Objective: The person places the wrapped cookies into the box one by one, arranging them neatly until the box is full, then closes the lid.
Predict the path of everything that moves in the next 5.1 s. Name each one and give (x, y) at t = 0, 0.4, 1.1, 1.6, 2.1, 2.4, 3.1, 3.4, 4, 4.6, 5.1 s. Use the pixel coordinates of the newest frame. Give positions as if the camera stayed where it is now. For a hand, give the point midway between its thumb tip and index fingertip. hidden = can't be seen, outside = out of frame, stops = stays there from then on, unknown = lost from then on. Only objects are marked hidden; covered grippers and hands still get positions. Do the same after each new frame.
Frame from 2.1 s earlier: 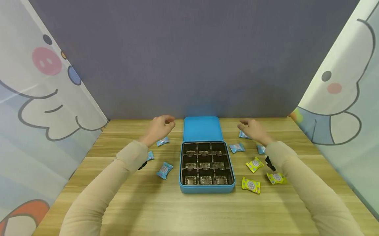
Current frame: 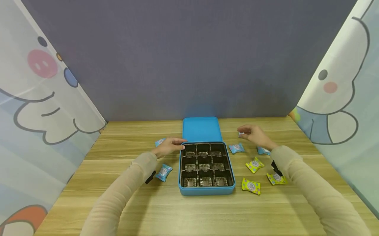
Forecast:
blue wrapped cookie: (242, 135) (242, 135) (242, 135) (242, 134) (243, 134) (243, 133) (241, 129) (239, 128) (232, 130) (226, 131) (220, 133)
right hand: (240, 133) (245, 130) (246, 133) (243, 134) (245, 135) (245, 135) (243, 131) (240, 130) (232, 130) (226, 132) (220, 134)

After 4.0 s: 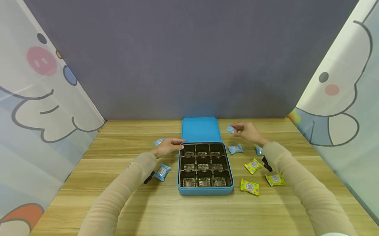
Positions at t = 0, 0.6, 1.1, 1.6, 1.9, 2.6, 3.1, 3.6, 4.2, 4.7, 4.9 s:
blue wrapped cookie: (232, 130) (226, 131) (220, 133) (213, 135) (210, 137) (200, 142) (194, 143) (191, 145) (190, 146) stops
right hand: (232, 131) (225, 132) (220, 134) (212, 137) (208, 139) (198, 143) (192, 145) (189, 147) (188, 148) stops

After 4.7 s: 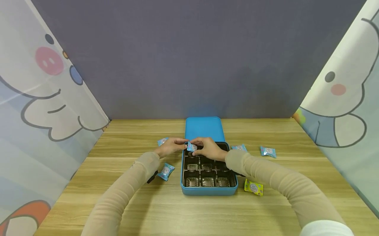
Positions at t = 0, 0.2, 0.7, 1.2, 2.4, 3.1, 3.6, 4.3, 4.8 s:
right hand: (190, 150) (190, 150) (190, 150) (192, 149) (214, 137) (230, 136) (234, 139) (237, 145) (237, 148)

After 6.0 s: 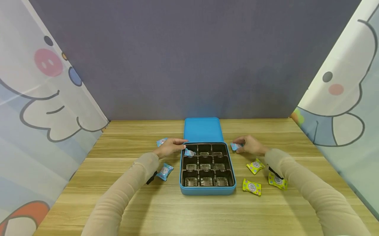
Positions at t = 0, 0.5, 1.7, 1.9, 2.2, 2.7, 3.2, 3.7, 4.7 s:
blue wrapped cookie: (236, 147) (237, 144) (232, 134) (230, 134) (225, 134) (220, 135) (216, 136) (212, 138) (203, 145)
right hand: (236, 149) (236, 146) (230, 135) (229, 135) (225, 136) (219, 136) (215, 138) (210, 140) (202, 147)

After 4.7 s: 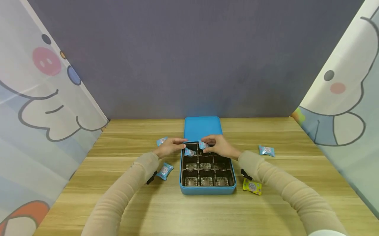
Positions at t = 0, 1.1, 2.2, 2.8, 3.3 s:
right hand: (202, 147) (201, 150) (207, 144) (215, 143) (223, 141)

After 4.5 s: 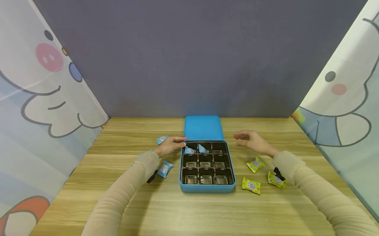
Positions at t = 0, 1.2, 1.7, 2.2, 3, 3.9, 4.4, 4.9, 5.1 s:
blue wrapped cookie: hidden (267, 151) (267, 151) (265, 150) (265, 149) (257, 145) (251, 143) (245, 140) (242, 139)
right hand: (236, 140) (262, 144) (266, 148) (266, 151) (266, 152) (259, 147) (253, 145) (246, 141) (243, 140)

